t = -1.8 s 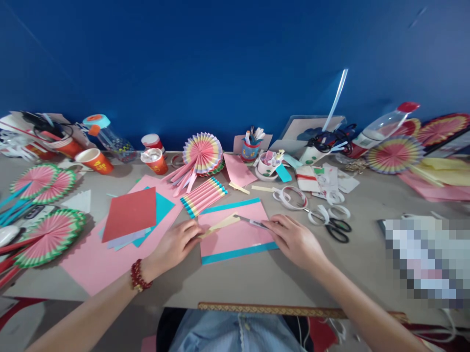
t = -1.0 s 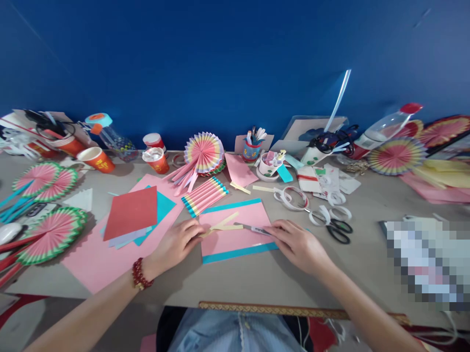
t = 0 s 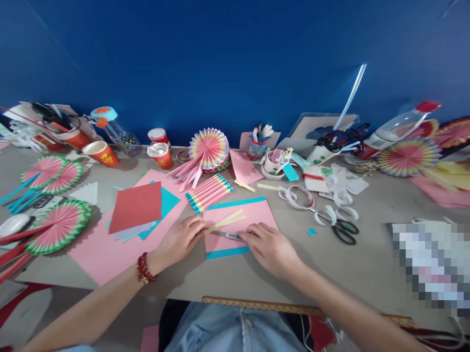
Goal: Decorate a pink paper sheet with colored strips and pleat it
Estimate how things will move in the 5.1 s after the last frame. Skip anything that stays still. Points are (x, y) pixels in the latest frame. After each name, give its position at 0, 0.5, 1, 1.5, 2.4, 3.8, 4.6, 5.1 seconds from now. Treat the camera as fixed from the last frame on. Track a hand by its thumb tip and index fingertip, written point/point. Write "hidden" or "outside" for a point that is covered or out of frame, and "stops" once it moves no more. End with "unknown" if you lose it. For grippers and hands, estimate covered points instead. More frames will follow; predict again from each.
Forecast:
silver craft knife: (238, 238) (235, 237) (235, 238) (233, 237) (230, 240) (313, 228) (310, 234) (310, 234)
pale yellow paper strip: (223, 222) (221, 223) (219, 222) (219, 222) (220, 222) (234, 225) stops
left hand: (204, 233)/(210, 228) (201, 235)/(207, 233) (199, 239)/(210, 234) (198, 239)/(210, 235) (198, 239)/(211, 235) (193, 215)/(196, 216) (221, 210)/(218, 213) (214, 225)/(213, 227)
right hand: (250, 240)/(238, 236) (249, 240)/(238, 235) (243, 238)/(233, 236) (240, 237)/(231, 236) (235, 239)/(225, 238) (320, 234)/(314, 226) (264, 220)/(255, 216) (245, 219)/(240, 220)

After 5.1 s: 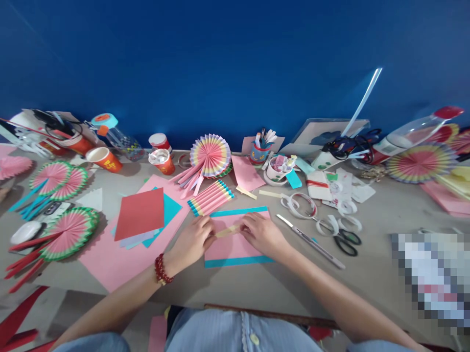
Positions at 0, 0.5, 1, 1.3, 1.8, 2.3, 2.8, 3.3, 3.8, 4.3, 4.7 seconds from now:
pale yellow paper strip: (228, 232) (241, 255) (238, 250) (239, 248) (242, 235) (242, 241) (241, 240) (242, 237) (242, 235) (242, 231) (241, 230)
left hand: (215, 235)/(215, 236) (222, 253)/(233, 247) (221, 247)/(220, 246) (214, 241)/(213, 244) (213, 234)/(214, 234) (218, 233)/(223, 225) (217, 235)/(220, 237) (215, 236)/(215, 233) (214, 234)/(218, 232) (215, 228)/(218, 230) (214, 228)/(216, 227)
right hand: (246, 229)/(242, 230) (264, 252)/(257, 256) (269, 251)/(263, 255) (268, 249)/(264, 253) (271, 242)/(265, 242) (275, 253)/(264, 258) (278, 250)/(264, 251) (273, 239)/(263, 240) (272, 237)/(262, 237) (272, 236)/(263, 236) (270, 228)/(264, 228)

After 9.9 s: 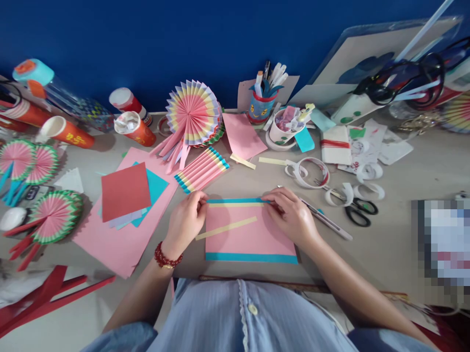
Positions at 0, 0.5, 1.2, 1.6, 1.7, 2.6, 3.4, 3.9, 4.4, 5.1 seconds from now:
left hand: (204, 205)/(207, 200) (205, 205)/(207, 200) (205, 205)/(207, 201) (205, 205)/(207, 201) (205, 205)/(207, 201) (205, 205)/(207, 201) (204, 205)/(206, 200) (199, 206)/(203, 201) (199, 218)/(212, 209) (234, 235)/(237, 206)
right hand: (272, 203)/(262, 201) (271, 203)/(262, 201) (271, 203)/(261, 201) (271, 203)/(261, 200) (271, 203)/(261, 200) (271, 202)/(262, 200) (271, 203)/(261, 200) (271, 203)/(262, 199) (273, 203)/(262, 199) (263, 210)/(255, 211)

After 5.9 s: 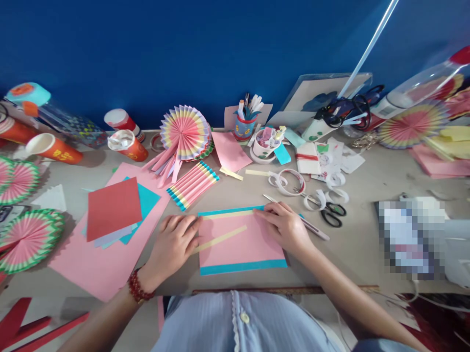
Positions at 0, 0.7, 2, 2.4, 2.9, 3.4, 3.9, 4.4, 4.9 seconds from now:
pale yellow paper strip: (220, 239) (220, 237) (233, 251) (226, 245) (229, 249) (231, 257) (232, 262) (231, 264) (230, 266)
left hand: (197, 235)/(205, 220) (199, 245)/(200, 243) (208, 243)/(206, 242) (203, 244)/(209, 241) (205, 245)/(205, 245) (203, 256)/(204, 256) (202, 260)/(204, 258) (200, 262)/(204, 264) (198, 264)/(205, 267)
right hand: (269, 217)/(253, 214) (246, 232)/(243, 235) (259, 249)/(253, 245) (236, 249)/(234, 248) (258, 254)/(253, 252) (265, 252)/(258, 253) (265, 255)/(260, 259) (261, 256)/(257, 259) (260, 255)/(259, 259)

